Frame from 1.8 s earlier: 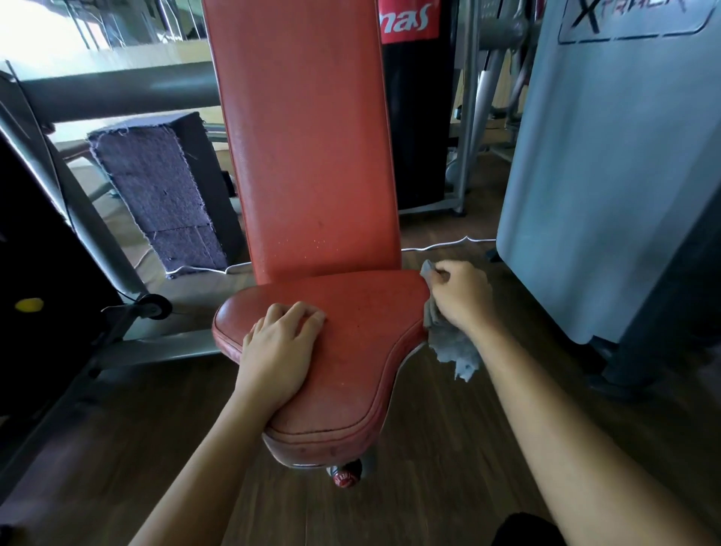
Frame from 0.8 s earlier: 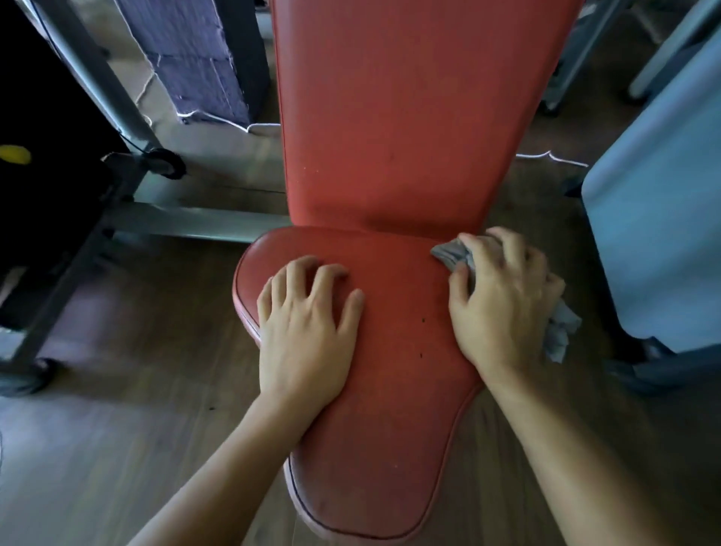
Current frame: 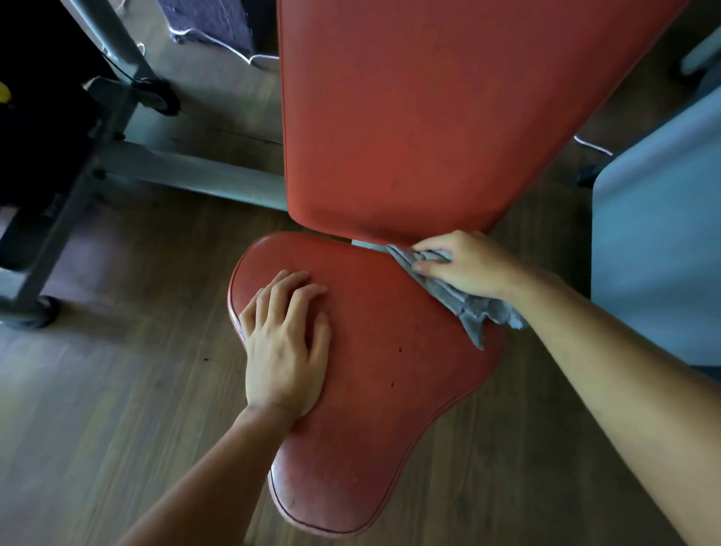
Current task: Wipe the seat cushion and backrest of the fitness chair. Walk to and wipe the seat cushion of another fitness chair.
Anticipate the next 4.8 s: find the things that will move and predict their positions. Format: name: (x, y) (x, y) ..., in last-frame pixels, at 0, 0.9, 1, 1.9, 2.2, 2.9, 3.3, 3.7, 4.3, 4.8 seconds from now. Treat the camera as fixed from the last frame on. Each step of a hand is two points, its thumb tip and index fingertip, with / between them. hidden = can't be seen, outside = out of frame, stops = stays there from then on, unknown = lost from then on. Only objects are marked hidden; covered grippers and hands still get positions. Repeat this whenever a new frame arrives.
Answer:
grey cleaning cloth: (460, 295) (399, 283) (422, 292) (374, 279) (343, 271) (397, 339) (381, 459) hidden hidden hidden
left hand: (320, 313)/(322, 292) (314, 314)/(316, 294) (313, 313)/(317, 294) (303, 312)/(309, 292) (303, 312)/(311, 293) (314, 317)/(319, 291) (251, 368)/(268, 343) unknown
right hand: (414, 264)/(413, 259) (362, 249)/(370, 247) (374, 248)/(387, 255) (326, 241)/(344, 248) (305, 232)/(324, 242) (365, 339)/(382, 311) (371, 406)/(377, 388) unknown

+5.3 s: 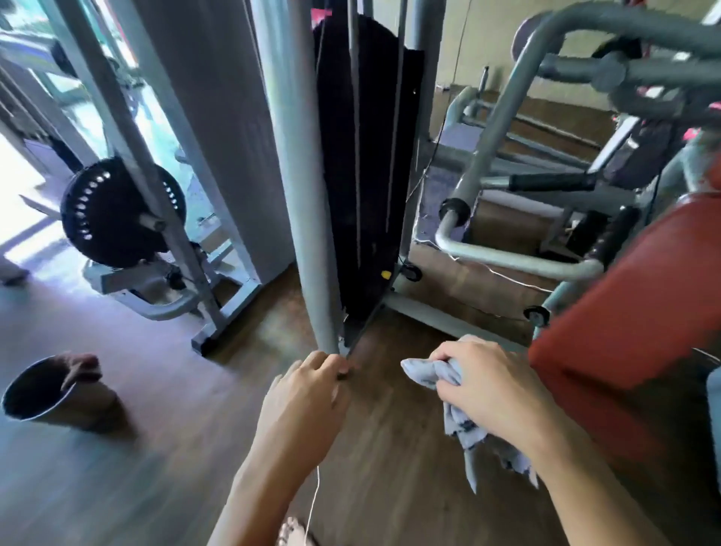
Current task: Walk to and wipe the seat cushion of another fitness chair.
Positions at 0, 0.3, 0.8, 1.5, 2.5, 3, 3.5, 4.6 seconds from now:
grey cleaning cloth: (462, 419) (299, 335) (235, 241) (201, 152) (301, 82) (335, 71) (375, 58) (442, 12)
left hand: (330, 372)/(338, 355) (199, 321)/(207, 309) (163, 215)/(173, 209) (155, 137)/(166, 140) (275, 60)/(280, 62) (318, 45)/(322, 48) (361, 37)/(365, 41) (419, 8)/(420, 10)
right hand: (432, 371)/(417, 363) (284, 300)/(278, 294) (220, 218)/(219, 212) (198, 141)/(200, 138) (301, 69)/(304, 72) (340, 57)/(339, 57) (377, 51)/(379, 51) (439, 6)/(439, 6)

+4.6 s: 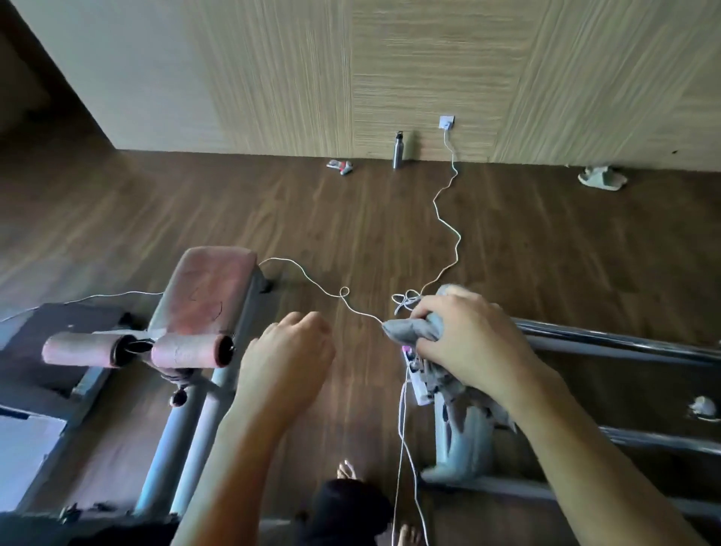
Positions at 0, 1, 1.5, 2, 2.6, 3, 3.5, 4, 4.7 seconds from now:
grey cleaning cloth: (442, 366) (353, 103) (310, 46) (223, 32) (145, 62) (153, 103) (206, 241) (218, 255) (223, 252)
left hand: (322, 325)/(327, 320) (299, 82)/(300, 84) (264, 54)/(263, 57) (175, 44)/(174, 47) (155, 93)/(153, 97) (198, 136)/(194, 136) (225, 247)/(225, 254) (243, 263)/(237, 270) (249, 265)/(240, 272)
right hand: (416, 326)/(408, 312) (340, 85)/(337, 81) (295, 42)/(289, 40) (204, 27)/(198, 28) (136, 63)/(127, 67) (157, 108)/(153, 114) (207, 245)/(206, 251) (229, 254)/(228, 259) (231, 253)/(231, 256)

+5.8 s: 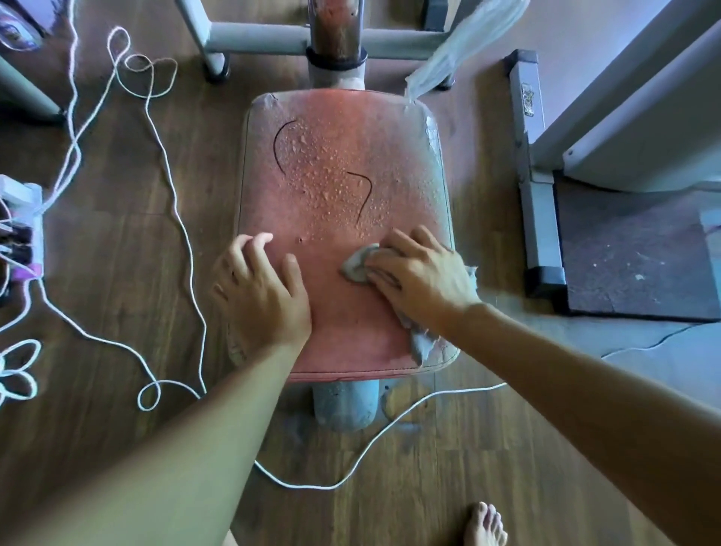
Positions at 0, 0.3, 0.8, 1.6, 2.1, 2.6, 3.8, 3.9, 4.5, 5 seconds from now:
grey cleaning cloth: (406, 287) (404, 307) (421, 316) (415, 236) (399, 178) (390, 198) (344, 189) (334, 129) (319, 178) (302, 166)
right hand: (374, 259)/(377, 257) (375, 296)/(378, 291) (393, 323)/(381, 310) (384, 247)/(379, 236) (355, 174)/(356, 170) (348, 220)/(354, 223) (295, 177)/(296, 173) (283, 103)/(287, 101) (273, 180)/(276, 178) (265, 174)/(251, 168)

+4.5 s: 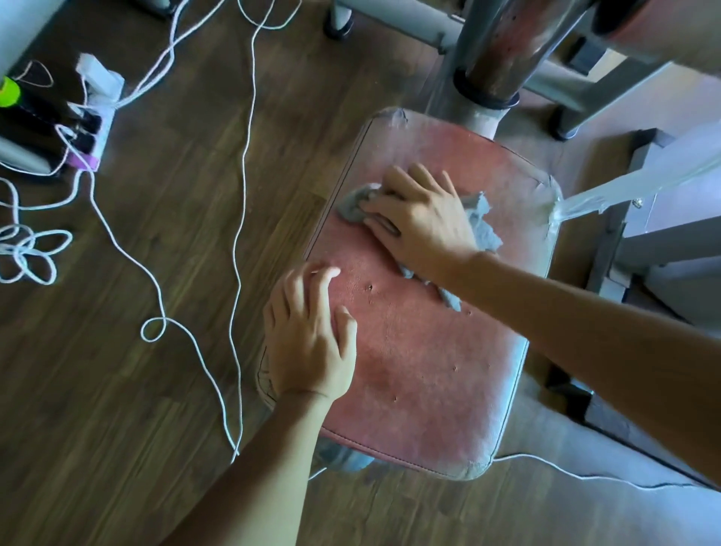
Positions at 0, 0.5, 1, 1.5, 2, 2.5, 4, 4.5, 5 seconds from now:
grey cleaning cloth: (419, 229) (408, 210) (462, 185) (462, 330) (449, 356) (398, 404) (302, 435) (290, 494) (310, 468)
left hand: (341, 311)/(334, 273) (340, 311)/(333, 272) (339, 310)/(332, 273) (340, 312)/(336, 277) (338, 314)/(351, 295) (330, 351)/(340, 348) (347, 422)/(348, 399) (290, 469)/(281, 459) (304, 438)/(306, 439)
right hand: (371, 212)/(374, 209) (367, 206)/(353, 189) (435, 143)/(435, 126) (425, 320)/(426, 292) (431, 346)/(452, 313) (386, 396)/(404, 365) (437, 400)/(435, 385) (408, 434)/(404, 407) (417, 423)/(412, 392)

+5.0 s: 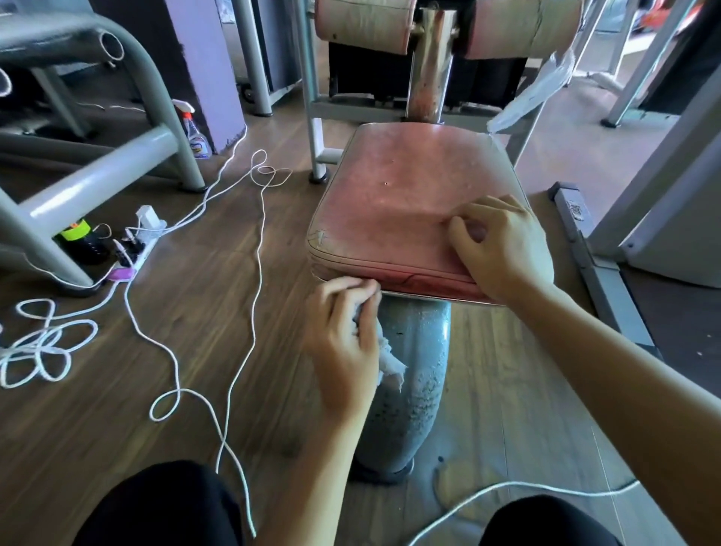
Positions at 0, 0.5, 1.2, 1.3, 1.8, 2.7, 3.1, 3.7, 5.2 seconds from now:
grey cleaning cloth: (375, 343) (357, 337) (383, 352) (388, 352) (424, 360) (407, 333) (380, 304) (419, 257) (492, 404)
left hand: (361, 296)/(362, 292) (348, 282)/(350, 281) (375, 278)/(380, 283) (377, 278)/(384, 283) (405, 280)/(408, 277) (408, 269)/(413, 267) (369, 227)/(370, 218) (457, 218)/(453, 204) (397, 199)/(404, 214)
right hand: (457, 214)/(445, 221) (458, 216)/(445, 223) (461, 216)/(450, 223) (458, 215)/(450, 223) (460, 215)/(451, 223) (480, 226)/(474, 234) (497, 222)/(466, 210) (503, 193)/(481, 191) (493, 345)/(503, 330)

